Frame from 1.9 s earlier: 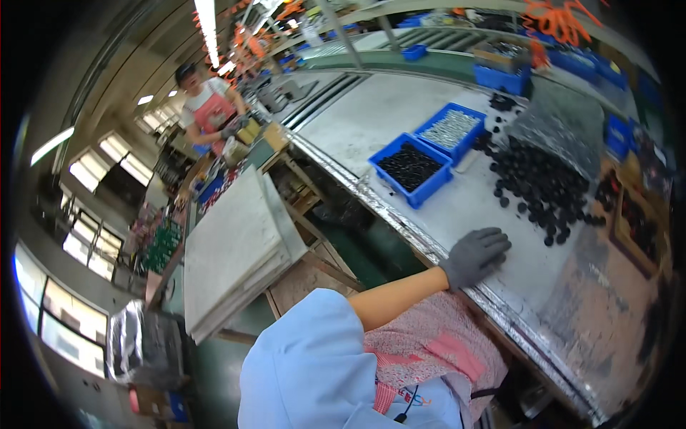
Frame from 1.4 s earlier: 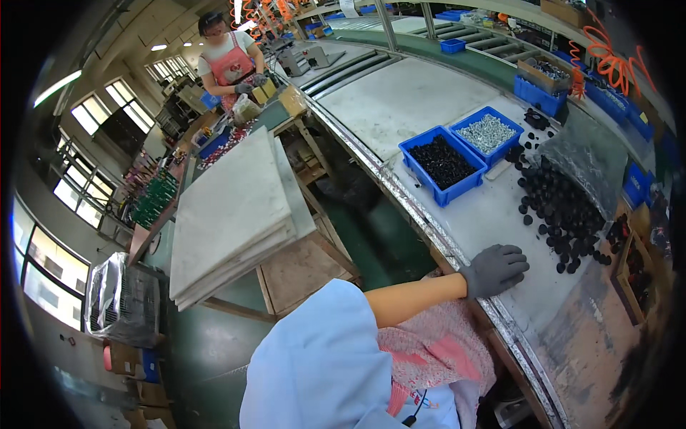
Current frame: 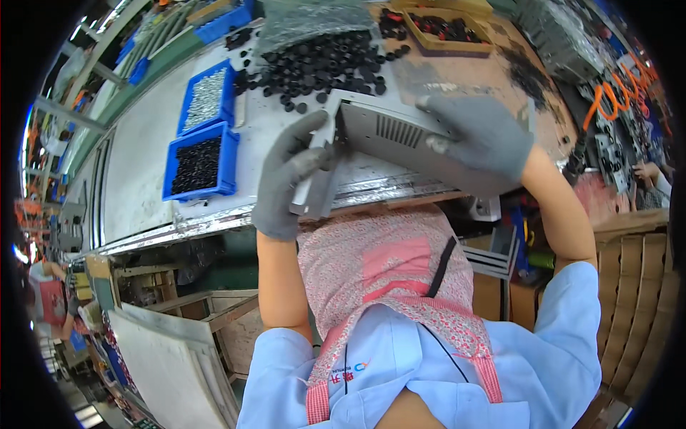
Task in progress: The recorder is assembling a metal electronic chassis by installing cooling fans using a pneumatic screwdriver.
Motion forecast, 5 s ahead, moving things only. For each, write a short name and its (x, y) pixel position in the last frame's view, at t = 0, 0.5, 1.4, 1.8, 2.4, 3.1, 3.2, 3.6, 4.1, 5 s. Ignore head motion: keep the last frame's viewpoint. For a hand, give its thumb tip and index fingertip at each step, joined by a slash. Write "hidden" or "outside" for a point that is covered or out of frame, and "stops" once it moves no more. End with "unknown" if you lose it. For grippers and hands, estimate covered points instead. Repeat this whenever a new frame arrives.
gray vented metal chassis panel: (359, 134) (353, 95) (452, 135) (461, 138) (459, 134) (460, 125) stops
gray vented metal chassis panel: (413, 145) (464, 147) (501, 136) (509, 135) (507, 128) (523, 126) stops
left hand: (316, 153)/(320, 122) (316, 116)/(315, 103) (480, 222)/(493, 195) (463, 209)/(473, 170) (444, 180)/(442, 148) (356, 100)/(337, 74) (360, 98)/(340, 75) (358, 99)/(337, 82) (363, 97)/(351, 81) (355, 95)/(341, 88)
right hand: (439, 140)/(433, 103) (507, 180)/(514, 146) (533, 155)/(534, 149) (541, 153)/(542, 147) (518, 147)/(518, 137) (364, 106)/(353, 79) (370, 102)/(358, 80) (372, 89)/(362, 74) (371, 87)/(363, 69) (373, 85)/(371, 66)

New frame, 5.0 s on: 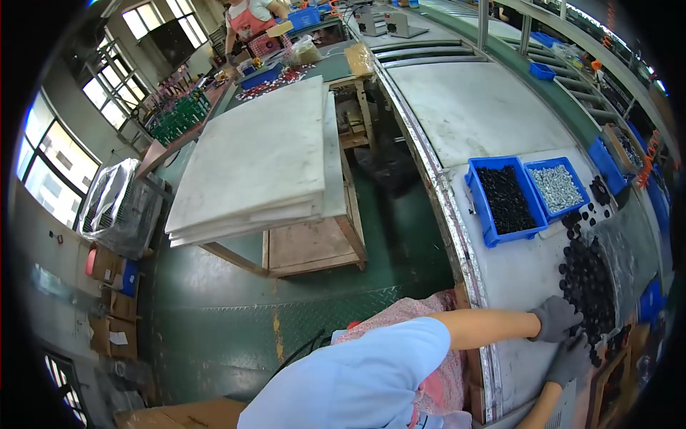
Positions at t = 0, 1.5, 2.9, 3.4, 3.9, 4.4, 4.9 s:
round black rubber foot: hidden hidden hidden outside (566, 418) stops
left hand: (565, 334)/(570, 318) (576, 318)/(575, 307) (572, 290)/(571, 280) (572, 302)/(572, 289) (563, 393)/(571, 382) (585, 331)/(582, 351) (572, 347)/(579, 347)
right hand: (570, 342)/(585, 334) (571, 339)/(580, 337) (561, 332)/(562, 331) outside (557, 418)/(565, 416) (563, 428)/outside outside

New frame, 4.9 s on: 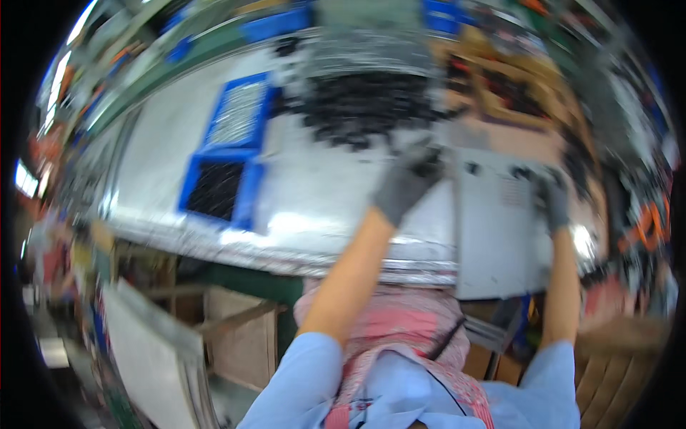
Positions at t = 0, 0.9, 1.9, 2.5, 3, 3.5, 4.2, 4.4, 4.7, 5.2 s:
round black rubber foot: hidden hidden hidden (474, 224) (510, 244) (537, 260) stops
left hand: (426, 150)/(432, 138) (458, 157)/(456, 161) (501, 199)/(501, 194) (481, 213)/(475, 196) (532, 270)/(535, 255) (414, 192)/(415, 171) (277, 96)/(270, 102) (272, 94)/(271, 98) (270, 101)/(269, 104) (273, 102)/(272, 105)
right hand: (545, 176)/(544, 171) (564, 178)/(564, 171) (535, 238)/(536, 226) (565, 255)/(568, 240) (553, 252)/(559, 236) (559, 245)/(565, 230) (568, 239)/(575, 230) (563, 233)/(569, 222) (555, 229)/(562, 216) (541, 227)/(549, 211)

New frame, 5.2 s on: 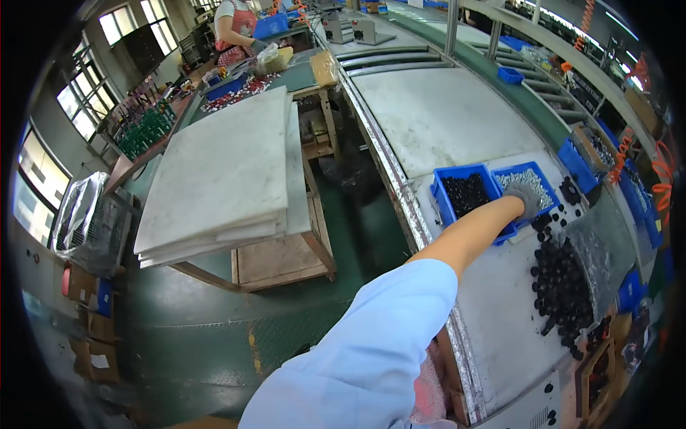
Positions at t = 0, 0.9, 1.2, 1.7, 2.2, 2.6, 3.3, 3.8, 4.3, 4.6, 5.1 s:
pneumatic screwdriver with orange hose: hidden hidden hidden hidden outside hidden outside hidden (587, 427) (593, 401) (588, 397)
handful of small silver screws: hidden hidden (532, 180) (527, 174) (532, 199) (502, 395) (504, 422) hidden hidden hidden hidden
left hand: (536, 211)/(530, 207) (536, 184)/(540, 187) (539, 176)/(538, 183) (532, 171)/(533, 178) (538, 189)/(540, 199) (526, 384)/(521, 393) (525, 417)/(505, 424) (540, 389)/(549, 371) (543, 387)/(548, 377) stops

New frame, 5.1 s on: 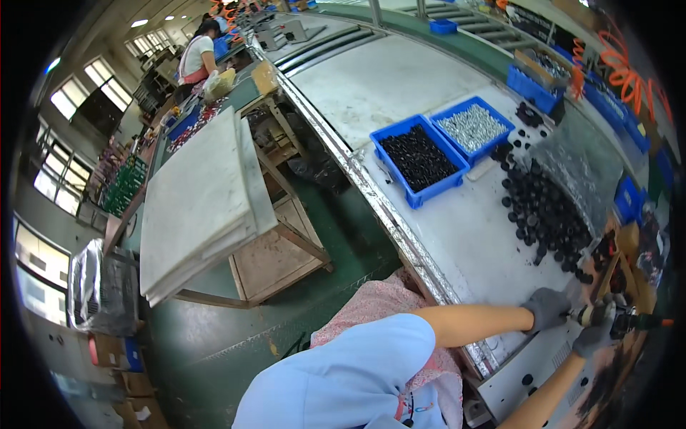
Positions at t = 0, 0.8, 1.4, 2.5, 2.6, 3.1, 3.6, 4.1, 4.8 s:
pneumatic screwdriver with orange hose: (611, 319) (569, 394) (568, 398) outside outside hidden (614, 385) (619, 363) hidden
left hand: (562, 317)/(560, 312) (553, 311)/(556, 315) (542, 354)/(544, 356) (548, 352)/(526, 374) (550, 360)/(527, 377) (569, 353)/(572, 335) (574, 349)/(577, 340) (574, 352)/(572, 345) (585, 317)/(581, 327)
right hand: (611, 305)/(623, 293) (568, 421)/(595, 424) (570, 424)/(594, 416) outside outside unknown

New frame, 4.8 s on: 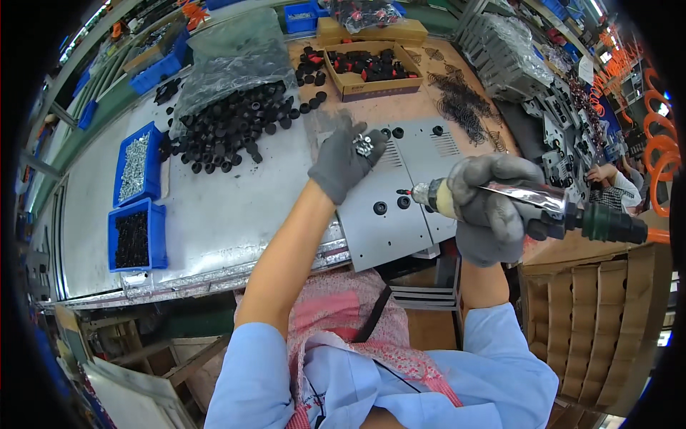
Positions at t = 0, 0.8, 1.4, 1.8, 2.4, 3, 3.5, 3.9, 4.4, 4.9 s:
pneumatic screwdriver with orange hose: (520, 206) (521, 254) (552, 216) (495, 119) (460, 111) (503, 154) (537, 235) (535, 244) (532, 247) (523, 239)
handful of small silver screws: (363, 145) (377, 221) hidden hidden hidden hidden (389, 191) (405, 210) (392, 226) (356, 228)
left hand: (353, 119)/(367, 124) (387, 178)/(395, 205) (399, 137)/(388, 122) (402, 137)/(396, 130) (405, 138)/(402, 137) (376, 106)/(379, 112) (372, 163)/(400, 162) (387, 181)/(412, 183) (387, 190)/(411, 201) (351, 194)/(367, 210)
right hand: (502, 211)/(504, 159) (505, 270)/(516, 203) (538, 208)/(549, 161) (462, 104)/(466, 90) (447, 101)/(442, 91) (490, 155)/(478, 111) (532, 243)/(537, 179) (518, 251)/(525, 195) (527, 254)/(541, 196) (527, 248)/(537, 184)

